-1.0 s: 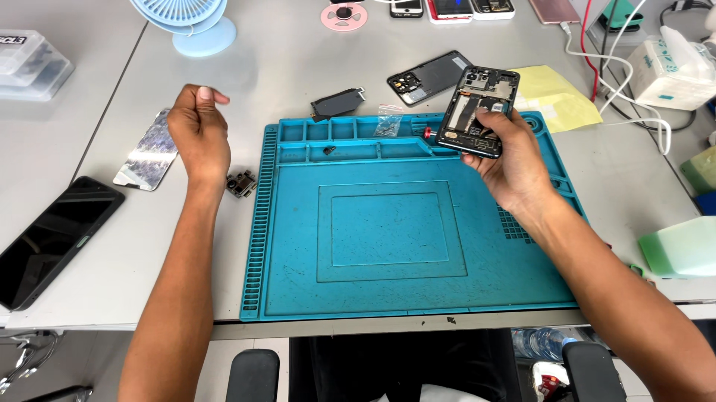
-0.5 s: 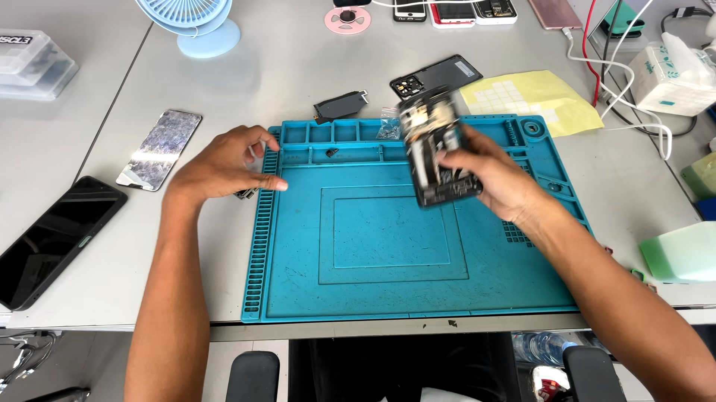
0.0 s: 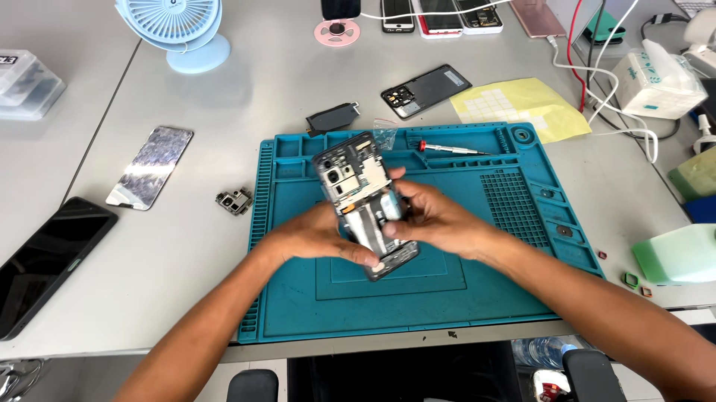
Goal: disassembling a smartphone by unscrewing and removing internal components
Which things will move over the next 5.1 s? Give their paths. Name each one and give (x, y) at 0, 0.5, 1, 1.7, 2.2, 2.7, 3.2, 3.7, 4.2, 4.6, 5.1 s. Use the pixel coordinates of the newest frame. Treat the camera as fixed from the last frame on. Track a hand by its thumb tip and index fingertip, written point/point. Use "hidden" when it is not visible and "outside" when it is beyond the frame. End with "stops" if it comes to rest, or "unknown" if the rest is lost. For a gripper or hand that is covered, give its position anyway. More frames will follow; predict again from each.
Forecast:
opened smartphone with exposed internals: (366, 207) (344, 206) (345, 207) (338, 198) (334, 194) (336, 197) (356, 214) (357, 223) (363, 204) (371, 202) (395, 254)
black phone back cover: (426, 92) (420, 90) (437, 99) (444, 88) (417, 186) (434, 177) (447, 180) (461, 202) (491, 202) stops
left hand: (392, 264)/(408, 187) (369, 224)/(378, 189) (378, 210)/(390, 185) (341, 170)/(372, 174) (299, 150)/(373, 161) (281, 148)/(370, 157) (309, 157)/(398, 181) (323, 164)/(377, 187) (299, 153)/(360, 150) (303, 165)/(362, 150) (331, 122)/(312, 91)
right hand: (383, 230)/(367, 197) (416, 105)/(405, 70) (406, 98)/(421, 80) (439, 68)/(461, 72) (399, 151)/(385, 171) (446, 137)/(392, 166) (475, 145)/(414, 147) (469, 160)/(448, 152) (469, 183)/(473, 140) (378, 257)/(388, 174) (430, 287)/(400, 224)

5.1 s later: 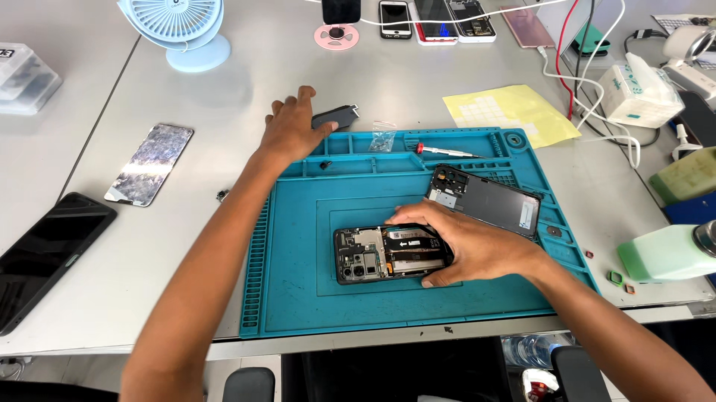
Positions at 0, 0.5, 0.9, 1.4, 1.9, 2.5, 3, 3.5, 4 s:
flat black charging coil sheet: (332, 118) (367, 128) (399, 221) (401, 252) stops
left hand: (330, 125)/(312, 95) (352, 132)/(354, 96) (358, 253)/(367, 216) (371, 311)/(371, 245) (371, 315)/(372, 254) (369, 329)/(370, 257) (373, 327)/(375, 252) (373, 322)/(373, 246) (372, 314)/(372, 246)
right hand: (427, 285)/(399, 224) (418, 224)/(413, 165) (410, 227)/(412, 232) (415, 257)/(424, 271) (421, 258)/(425, 269) (417, 290)/(406, 267) (421, 284)/(404, 255) (420, 285)/(404, 254) (431, 277)/(417, 264)

